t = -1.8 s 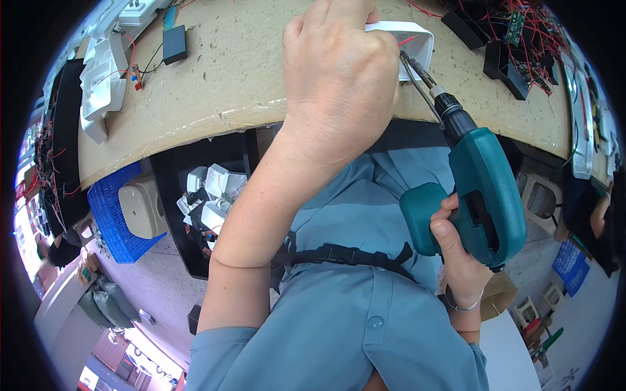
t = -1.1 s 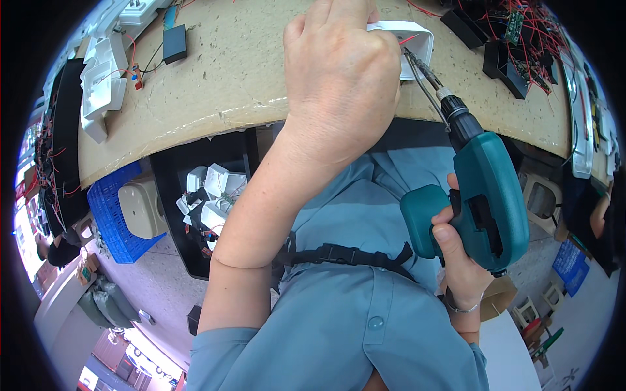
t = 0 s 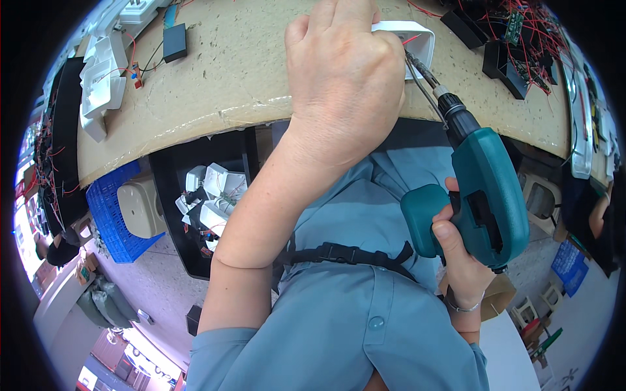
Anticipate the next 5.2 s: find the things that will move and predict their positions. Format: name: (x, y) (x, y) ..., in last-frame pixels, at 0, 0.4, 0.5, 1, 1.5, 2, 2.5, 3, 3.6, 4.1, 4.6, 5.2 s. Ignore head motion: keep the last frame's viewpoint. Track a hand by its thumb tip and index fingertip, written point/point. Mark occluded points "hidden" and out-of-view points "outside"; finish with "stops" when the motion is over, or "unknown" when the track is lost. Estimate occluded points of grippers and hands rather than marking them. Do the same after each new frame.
teal soldering gun: (483, 192) (484, 191) (484, 191) (485, 193) (486, 194) (504, 233) (531, 181) (498, 120) (550, 183) (506, 221) (497, 195) (495, 185)
left hand: (393, 43)/(387, 41) (381, 49)/(375, 47) (388, 46)/(381, 45) (395, 43)/(389, 41) (385, 51)/(380, 50) (386, 51)/(378, 51) (409, 65)/(420, 48) (403, 88)/(411, 78) (380, 61)/(385, 55) (378, 56)/(378, 50) (379, 51)/(378, 46) (382, 53)/(379, 47)
right hand: (435, 220)/(454, 200) (437, 218)/(453, 199) (436, 218)/(454, 200) (436, 221)/(454, 201) (437, 223)/(457, 201) (451, 254)/(486, 202) (530, 223)/(505, 126) (514, 143)/(459, 71) (528, 216)/(519, 130) (465, 252)/(489, 194) (456, 222)/(481, 171) (449, 209)/(479, 171)

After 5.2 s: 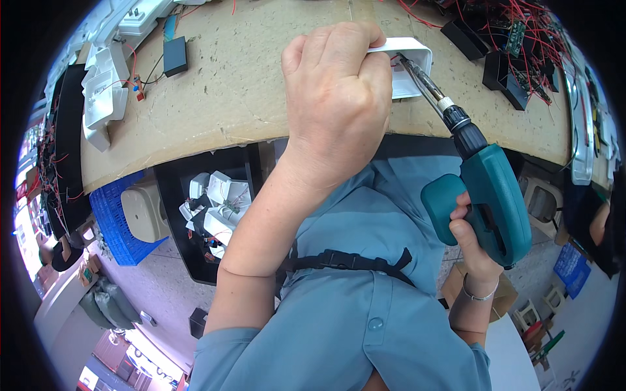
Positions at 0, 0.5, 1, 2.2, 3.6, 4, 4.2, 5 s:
teal soldering gun: (492, 198) (489, 199) (485, 206) (487, 209) (506, 222) (508, 220) (509, 212) (523, 215)
white plastic housing: (393, 67) (394, 67) (393, 67) (393, 64) (217, 230) stops
white plastic housing: hidden hidden hidden hidden (80, 104) (90, 91) (70, 111) (361, 75)
left hand: (379, 69)/(377, 63) (379, 70)/(376, 65) (379, 70)/(376, 65) (377, 68)/(375, 62) (173, 203)/(166, 192) (101, 90)/(92, 101) (67, 104)/(66, 97) (153, 45)/(145, 45)
right hand: (446, 223)/(476, 184) (442, 224)/(470, 190) (437, 231)/(467, 193) (441, 233)/(468, 200) (466, 250)/(495, 187) (471, 243)/(498, 186) (475, 234)/(501, 180) (486, 233)/(513, 182)

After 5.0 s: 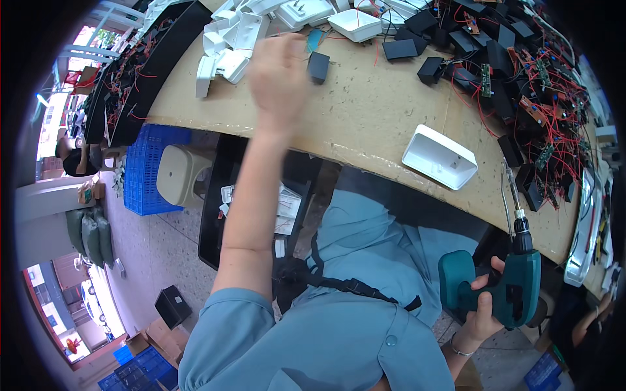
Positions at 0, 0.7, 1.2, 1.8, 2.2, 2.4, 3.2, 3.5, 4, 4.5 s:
teal soldering gun: (515, 283) (514, 277) (515, 259) (498, 201) (522, 256) (517, 283) (496, 303) (487, 293) (487, 281) (490, 272)
black box with wired circuit board: (318, 67) (317, 68) (252, 69) (354, 144) (352, 151) (352, 158) (346, 158) (345, 157) (345, 158) hidden
left hand: (311, 49)/(301, 42) (281, 43)/(268, 43) (236, 24)/(242, 14) (436, 181)/(445, 176) (441, 191)/(444, 185) (443, 191)/(447, 186) (439, 174)/(439, 171) (441, 163)/(434, 162) (442, 159)/(435, 158) unknown
right hand: (485, 291)/(513, 260) (485, 286)/(514, 253) (493, 272)/(509, 224) (491, 211)/(490, 172) (498, 269)/(511, 223) (488, 295)/(510, 252) (459, 307)/(487, 276) (449, 302)/(478, 273) (450, 294)/(478, 261) (452, 287)/(479, 255)

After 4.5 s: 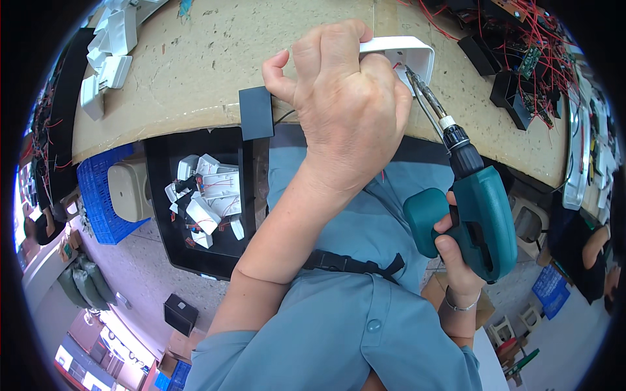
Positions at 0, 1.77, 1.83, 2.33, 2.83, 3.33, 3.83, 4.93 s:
teal soldering gun: (481, 217) (485, 209) (485, 210) (487, 212) (500, 234) (504, 248) (513, 255) (516, 243)
white plastic housing: hidden (396, 65) (396, 65) (396, 65) (395, 65) (392, 67) (375, 68) (375, 68)
right hand: (435, 240)/(464, 195) (438, 239)/(469, 189) (439, 239)/(469, 190) (439, 243)/(472, 190) (447, 254)/(481, 204) (458, 261)/(489, 207) (469, 264)/(501, 211) (476, 255)/(508, 206)

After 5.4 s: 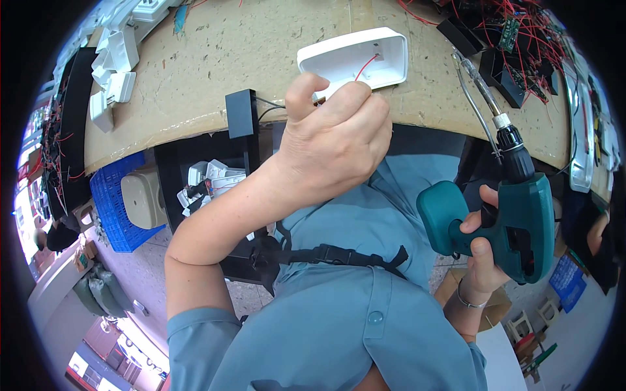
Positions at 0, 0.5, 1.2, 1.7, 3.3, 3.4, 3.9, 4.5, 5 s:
teal soldering gun: (519, 225) (523, 224) (506, 237) (498, 217) (490, 183) (488, 183) (486, 186) stops
white plastic housing: (353, 61) (353, 55) (365, 59) (374, 59) stops
black box with wired circuit board: (242, 113) (259, 119) hidden hidden hidden hidden hidden hidden hidden
left hand: (365, 130)/(379, 120) (397, 104)/(405, 96) (362, 65)/(358, 60) (361, 56)/(357, 63) (363, 59)/(358, 62) (363, 59)/(358, 62) (365, 59)/(360, 62) stops
right hand: (475, 238)/(506, 187) (480, 237)/(516, 184) (460, 254)/(488, 198) (448, 235)/(476, 187) (443, 209)/(471, 174) (441, 208)/(471, 172) (439, 212)/(470, 173) (435, 208)/(463, 172) (434, 209)/(463, 176)

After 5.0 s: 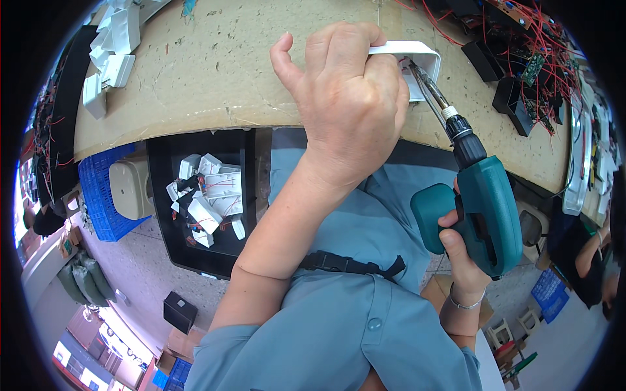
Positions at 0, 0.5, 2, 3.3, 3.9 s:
teal soldering gun: (485, 210) (489, 233) (516, 239) (523, 245) (523, 239)
white plastic housing: (399, 70) (398, 69) (220, 180) stops
white plastic housing: (94, 96) (94, 96) (72, 116) (408, 79) (404, 77)
left hand: (390, 70)/(384, 69) (390, 68)/(382, 70) (92, 121)/(93, 117) (403, 137)/(408, 124) unknown
right hand: (437, 229)/(467, 199) (439, 248)/(468, 212) (480, 251)/(510, 204) (487, 250)/(521, 207) (489, 245)/(519, 208)

